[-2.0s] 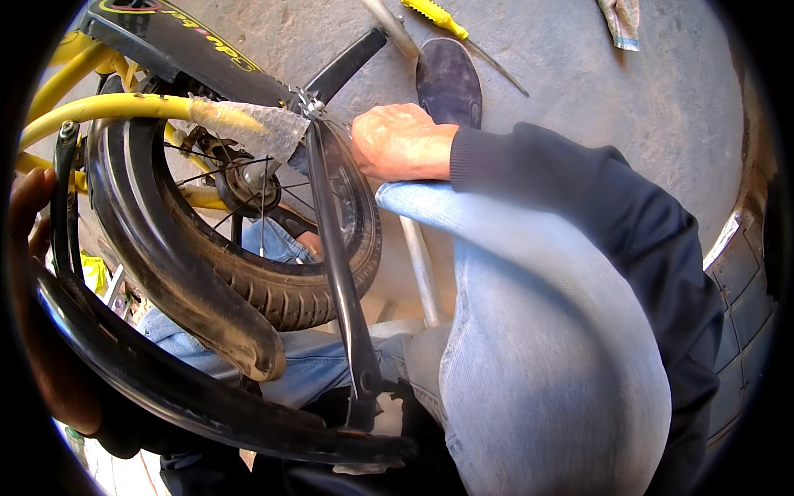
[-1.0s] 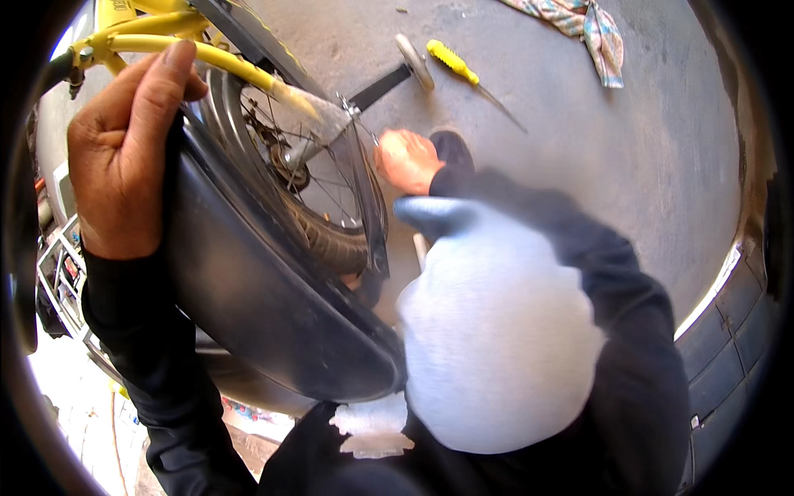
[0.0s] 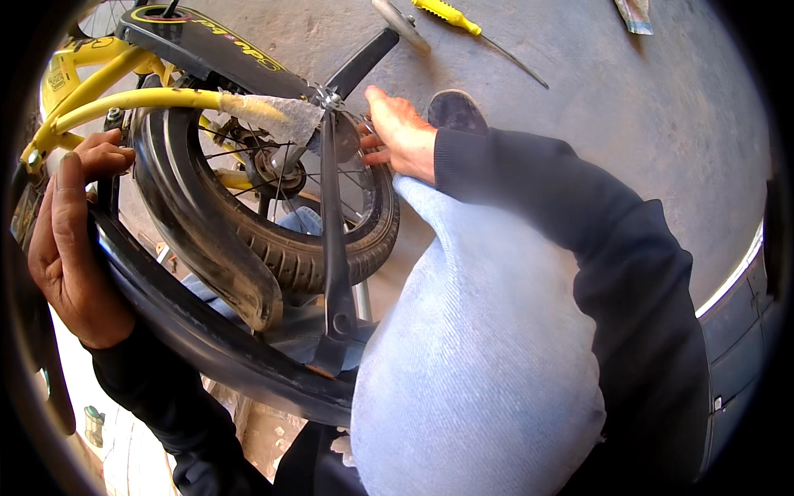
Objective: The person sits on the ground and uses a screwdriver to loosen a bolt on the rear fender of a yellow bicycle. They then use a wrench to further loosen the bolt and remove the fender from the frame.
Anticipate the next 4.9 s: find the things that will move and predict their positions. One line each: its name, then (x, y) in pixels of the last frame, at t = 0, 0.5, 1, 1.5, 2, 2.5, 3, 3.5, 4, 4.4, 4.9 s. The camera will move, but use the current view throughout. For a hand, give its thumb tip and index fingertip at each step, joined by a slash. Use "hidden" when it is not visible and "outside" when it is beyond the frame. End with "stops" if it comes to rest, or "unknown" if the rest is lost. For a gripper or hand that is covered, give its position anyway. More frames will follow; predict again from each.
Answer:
left hand: (62, 189)/(107, 151) (69, 204)/(103, 154) (72, 195)/(111, 157) (64, 185)/(112, 159) (52, 176)/(107, 157) (80, 214)/(111, 158) (79, 214)/(102, 170) (94, 176)/(112, 150) (94, 204)/(106, 182) (88, 210)/(99, 189) (78, 207)/(85, 166)
right hand: (370, 90)/(363, 114) (368, 87)/(360, 111) (376, 84)/(365, 107) (370, 78)/(354, 87) (359, 116)/(353, 95) (369, 132)/(373, 125) (356, 137)/(376, 139) (354, 148)/(380, 143) (352, 150)/(380, 147) (356, 149)/(382, 146) (352, 132)/(375, 137)

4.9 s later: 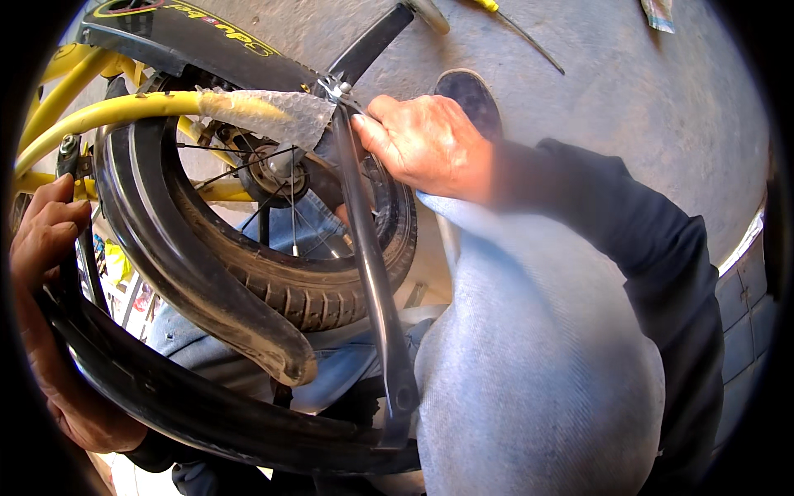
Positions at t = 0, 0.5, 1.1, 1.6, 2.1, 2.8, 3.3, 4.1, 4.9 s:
silver open-end wrench: (362, 113) (359, 109) (357, 104) (352, 102) (350, 94) (374, 75) (365, 114) (352, 117) (360, 106)
left hand: (53, 265)/(52, 206) (47, 303)/(70, 214) (35, 305)/(54, 202) (34, 303)/(66, 211) (35, 305)/(67, 209) unknown
right hand: (363, 126)/(387, 131) (359, 125)/(380, 129) (350, 110)/(372, 116) (343, 117)/(363, 113) (346, 104)/(360, 92) (382, 96)/(402, 112) (378, 145)/(390, 144) (358, 147)/(369, 142) (362, 137)/(376, 126)

